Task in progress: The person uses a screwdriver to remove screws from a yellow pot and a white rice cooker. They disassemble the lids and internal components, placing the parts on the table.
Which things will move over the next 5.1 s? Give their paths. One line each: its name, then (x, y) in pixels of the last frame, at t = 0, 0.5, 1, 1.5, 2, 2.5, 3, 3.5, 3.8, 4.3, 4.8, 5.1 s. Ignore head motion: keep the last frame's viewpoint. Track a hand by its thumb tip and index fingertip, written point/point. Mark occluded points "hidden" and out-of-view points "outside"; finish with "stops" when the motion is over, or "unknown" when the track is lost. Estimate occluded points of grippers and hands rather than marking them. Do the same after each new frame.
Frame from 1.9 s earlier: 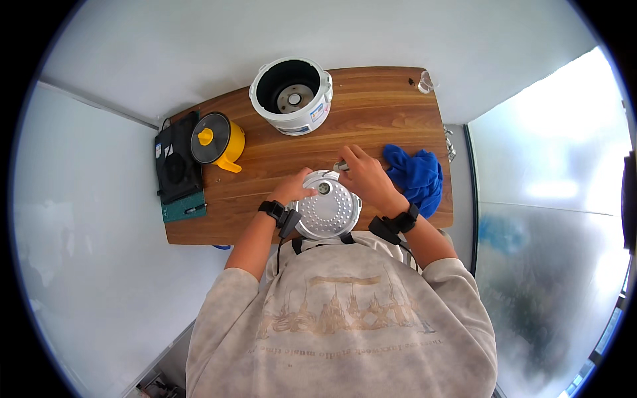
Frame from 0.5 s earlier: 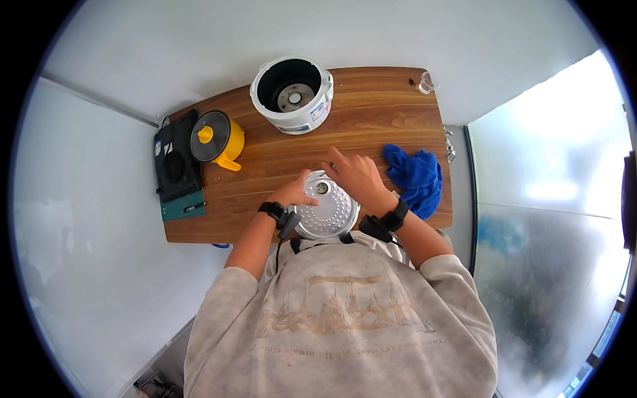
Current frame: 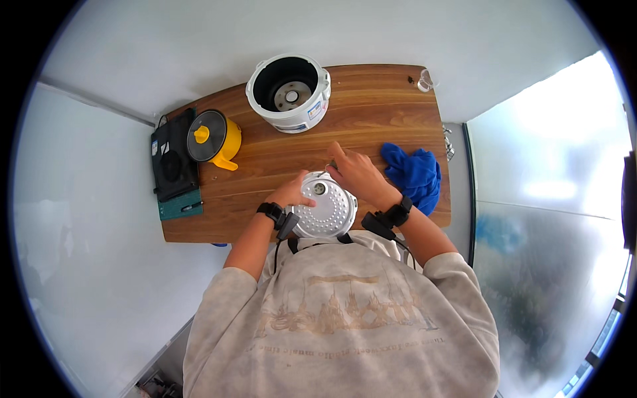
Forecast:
gray-handled screwdriver: (329, 169) (325, 169) (325, 164) (326, 166) (323, 165) (323, 171) (321, 171) (319, 162) (319, 140) (312, 148) (315, 148) (317, 151)
dimpled inner lid plate: (322, 206) (324, 205) (323, 206) (325, 206) (325, 205) (325, 205) (324, 205) (322, 199) (326, 185) stops
white outer rice cooker lid: (322, 206) (324, 205) (323, 206) (325, 206) (325, 205) (325, 205) (324, 205) (322, 199) (326, 185) stops
small white steam valve: (320, 188) (321, 188) (321, 188) (321, 188) (321, 187) (321, 187) (320, 188) (315, 181) (318, 167) stops
left hand: (313, 206)/(309, 174) (313, 205)/(309, 173) (315, 206)/(310, 172) (315, 206)/(310, 171) (315, 206)/(309, 171) (316, 205)/(308, 170) (315, 206)/(307, 171) (313, 197)/(305, 168) (319, 183)/(302, 162) stops
right hand: (328, 167)/(335, 156) (320, 165)/(331, 151) (322, 164)/(331, 152) (320, 164)/(327, 147) (322, 164)/(320, 150) (322, 160)/(329, 147) (325, 165)/(325, 150) (322, 153)/(329, 148) (310, 137)/(321, 129) (310, 147)/(315, 130) (315, 144)/(317, 127) (320, 147)/(323, 131)

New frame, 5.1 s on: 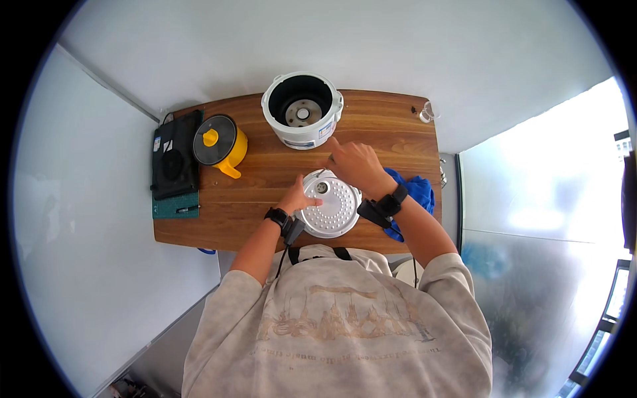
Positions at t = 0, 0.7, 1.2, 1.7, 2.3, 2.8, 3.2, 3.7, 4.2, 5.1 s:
gray-handled screwdriver: (325, 168) (326, 171) (328, 174) (333, 171) (340, 175) (350, 187) (346, 178) (346, 179) (342, 179) (348, 180)
left hand: (323, 203)/(305, 177) (322, 205)/(304, 177) (323, 204)/(305, 178) (323, 205)/(305, 179) (323, 205)/(305, 180) (317, 197)/(299, 186) (312, 193)/(310, 174) (307, 182)/(305, 179) (305, 181)/(299, 181) (267, 196)/(266, 194)
right hand: (329, 165)/(334, 150) (328, 170)/(330, 158) (331, 175)/(341, 165) (334, 171)/(342, 161) (352, 180)/(350, 167) (365, 186)/(364, 185) (361, 181)/(361, 179) (361, 182)/(360, 181) (358, 180)/(358, 180) (365, 182)/(364, 183)

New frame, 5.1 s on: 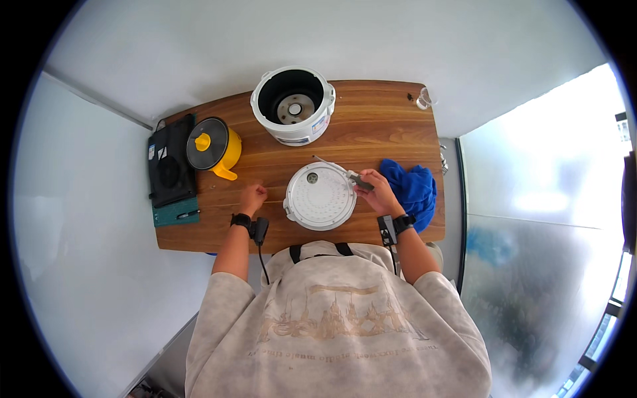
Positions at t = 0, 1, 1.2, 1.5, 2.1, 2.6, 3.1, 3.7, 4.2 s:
gray-handled screwdriver: (346, 174) (373, 183) (372, 181) (365, 182) (373, 181) (376, 183) (382, 185) (382, 184) (388, 178)
left hand: (266, 194)/(264, 192) (292, 183)/(289, 180) (293, 186)/(290, 183) (296, 189)/(290, 184) (298, 195)/(289, 191) (297, 197)/(288, 192) (296, 194)/(286, 191) (297, 196)/(287, 192) (297, 184)/(289, 179)
right hand: (364, 175)/(363, 175) (354, 194)/(356, 192) (349, 196)/(355, 186) (347, 200)/(356, 181) (351, 197)/(359, 184) (349, 197)/(359, 186) (369, 195)/(373, 186) (369, 201)/(375, 191) (351, 188)/(359, 183)

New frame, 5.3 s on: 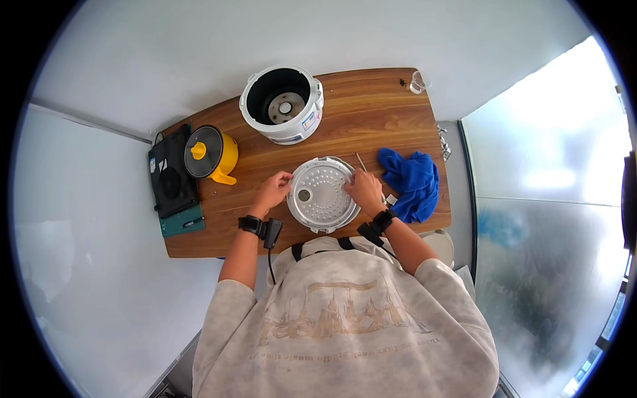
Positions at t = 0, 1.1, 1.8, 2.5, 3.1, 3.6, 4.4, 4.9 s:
dimpled inner lid plate: (323, 193) (305, 192) (307, 188) (296, 182) (288, 187) (237, 219) (233, 221) (239, 220)
left hand: (291, 185)/(292, 179) (277, 187)/(276, 179) (257, 182)/(262, 171) (264, 186)/(260, 168) (249, 190)/(247, 174) (225, 244)/(220, 224) (256, 243)/(245, 228) (261, 233)/(253, 225)
right hand: (350, 185)/(356, 180) (336, 185)/(337, 176) (342, 219)/(339, 219) (345, 204)/(334, 188) (336, 188)/(334, 163) (328, 193)/(322, 178) (358, 196)/(354, 186) (367, 201)/(364, 193)

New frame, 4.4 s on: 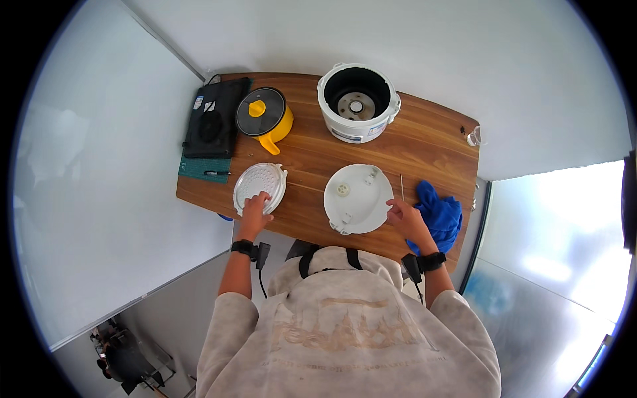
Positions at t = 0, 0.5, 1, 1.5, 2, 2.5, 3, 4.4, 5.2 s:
gray-handled screwdriver: (402, 192) (402, 192) (402, 192) (402, 192) (402, 192) (407, 194) (414, 194) (380, 204) (378, 194)
white outer rice cooker lid: (358, 199) (358, 199) (358, 199) (362, 201) (360, 203) (358, 208) stops
small white steam valve: (342, 189) (342, 189) (342, 189) (346, 192) (343, 195) (338, 205) (338, 208) stops
left hand: (272, 218)/(268, 200) (279, 211)/(274, 200) (278, 212)/(272, 199) (279, 203)/(278, 196) (331, 190)/(328, 182) (343, 204)/(336, 187) (343, 206)/(336, 189) (347, 205)/(339, 182) (348, 206)/(343, 186)
right hand: (389, 215)/(389, 204) (395, 222)/(394, 214) (393, 215)/(402, 206) (387, 215)/(393, 211) (387, 216)/(391, 211) (398, 207)/(408, 204) (406, 213)/(412, 209) (388, 217)/(394, 212) (390, 204)/(395, 204)

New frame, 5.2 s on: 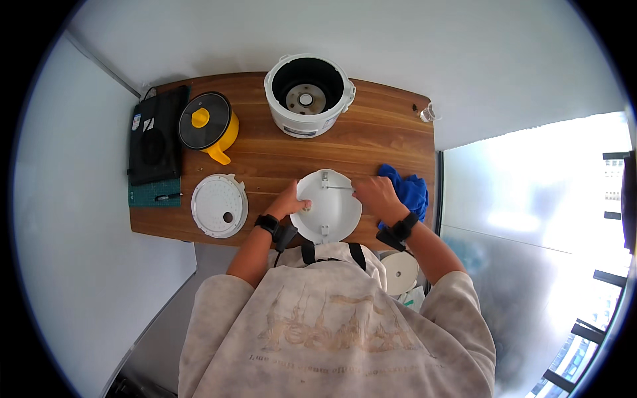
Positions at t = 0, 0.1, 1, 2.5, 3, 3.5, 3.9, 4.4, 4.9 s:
gray-handled screwdriver: (348, 188) (349, 186) (340, 206) (372, 199) stops
small white steam valve: (306, 207) (305, 206) (307, 210) hidden hidden (286, 211) (274, 212) (282, 206) (305, 201)
left hand: (310, 203)/(300, 184) (310, 203)/(300, 183) (310, 208)/(297, 185) (289, 192)/(293, 199) (294, 218)/(299, 206) (288, 217)/(289, 208) (271, 216)/(271, 206) (277, 212)/(281, 199) (296, 209)/(303, 191)
right hand: (356, 194)/(361, 193) (357, 191)/(361, 189) (340, 216)/(344, 212) (369, 207)/(375, 203) (367, 201)/(372, 195) (309, 214)/(305, 207) (309, 211)/(309, 208) (309, 215)/(320, 217) (324, 207)/(317, 208)

